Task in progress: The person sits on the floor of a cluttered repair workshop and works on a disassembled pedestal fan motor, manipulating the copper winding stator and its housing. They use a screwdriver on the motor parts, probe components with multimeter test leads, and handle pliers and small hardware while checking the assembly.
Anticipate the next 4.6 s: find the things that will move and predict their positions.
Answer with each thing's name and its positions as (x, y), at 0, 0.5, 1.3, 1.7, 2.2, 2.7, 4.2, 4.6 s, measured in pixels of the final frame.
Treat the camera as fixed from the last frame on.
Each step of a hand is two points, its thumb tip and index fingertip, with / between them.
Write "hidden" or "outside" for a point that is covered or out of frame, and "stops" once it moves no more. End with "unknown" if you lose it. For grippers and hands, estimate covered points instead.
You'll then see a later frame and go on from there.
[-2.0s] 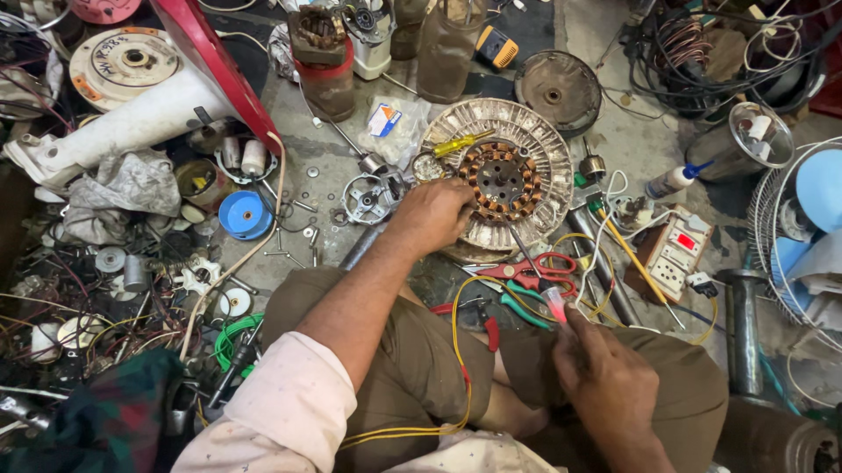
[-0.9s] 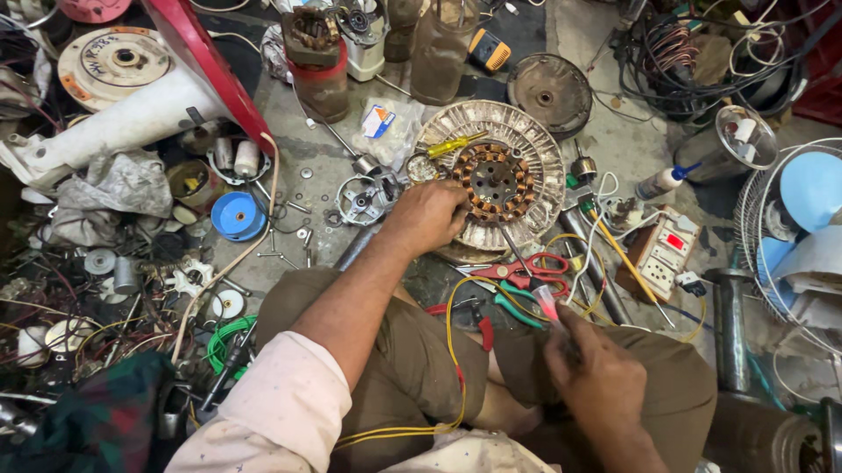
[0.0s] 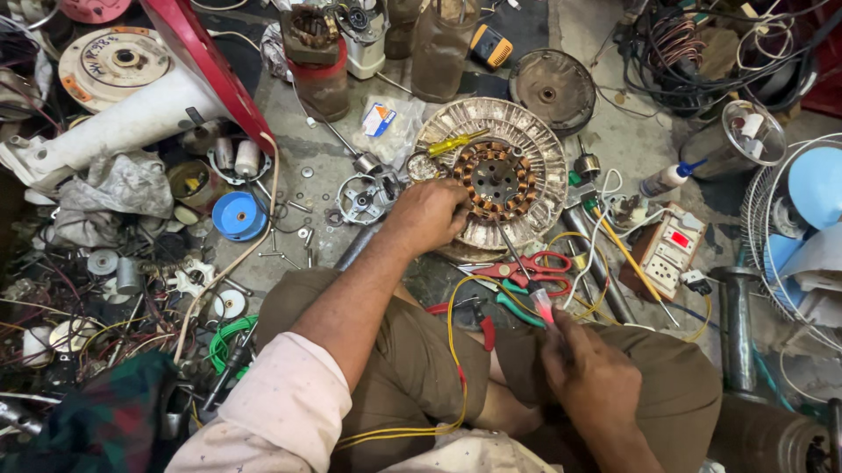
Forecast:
soldering iron with red-lit clear handle: (543, 309) (544, 309) (550, 311) (549, 310) (553, 311) (549, 310) (573, 306) (678, 308)
right hand: (549, 337)/(557, 312) (550, 338)/(558, 314) (551, 337)/(564, 311) (552, 338)/(563, 313) (554, 336)/(565, 312) (550, 338)/(563, 311) (576, 332)/(592, 303) (671, 327)/(682, 317)

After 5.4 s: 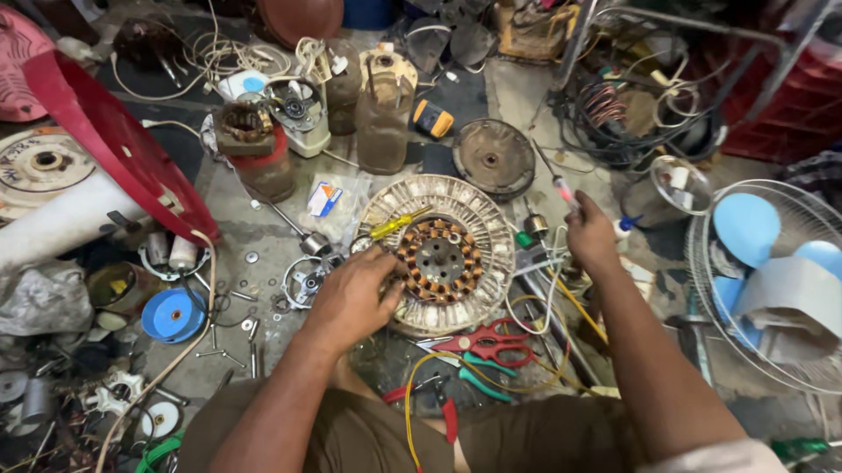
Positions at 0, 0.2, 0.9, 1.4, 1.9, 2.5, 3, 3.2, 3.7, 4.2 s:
soldering iron with red-lit clear handle: (564, 193) (527, 188) (520, 193) stops
red-handled scissors: (479, 343) (479, 343) (475, 342) (496, 367) (461, 404) (430, 377) (427, 377) (423, 383) (473, 371) (470, 361)
left hand: (401, 287)/(400, 272) (408, 285)/(405, 271) (405, 277)/(398, 267) (415, 292)/(410, 280) (411, 288)/(414, 274) (414, 289)/(419, 276) (414, 287)/(423, 276) (392, 283)/(392, 272) (429, 298)/(432, 275) (435, 296)/(433, 276)
right hand: (567, 194)/(573, 167) (522, 186)/(532, 161) (499, 347)/(488, 325) (533, 373)/(541, 359) (434, 453)/(440, 431) (419, 373)/(418, 396) (413, 371)/(415, 395) (413, 403)/(430, 390) (486, 391)/(507, 358) (484, 376)/(495, 342)

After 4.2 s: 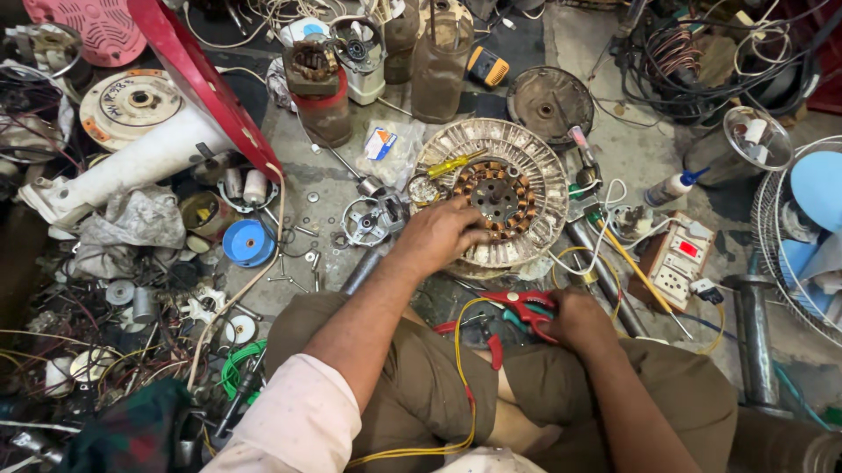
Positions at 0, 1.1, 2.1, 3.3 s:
left hand: (487, 239)/(485, 220) (472, 238)/(475, 217) (469, 235)/(475, 221) (447, 166)/(438, 155)
right hand: (528, 322)/(540, 291) (524, 313)/(538, 295) (488, 239)/(496, 235) (564, 333)/(569, 313)

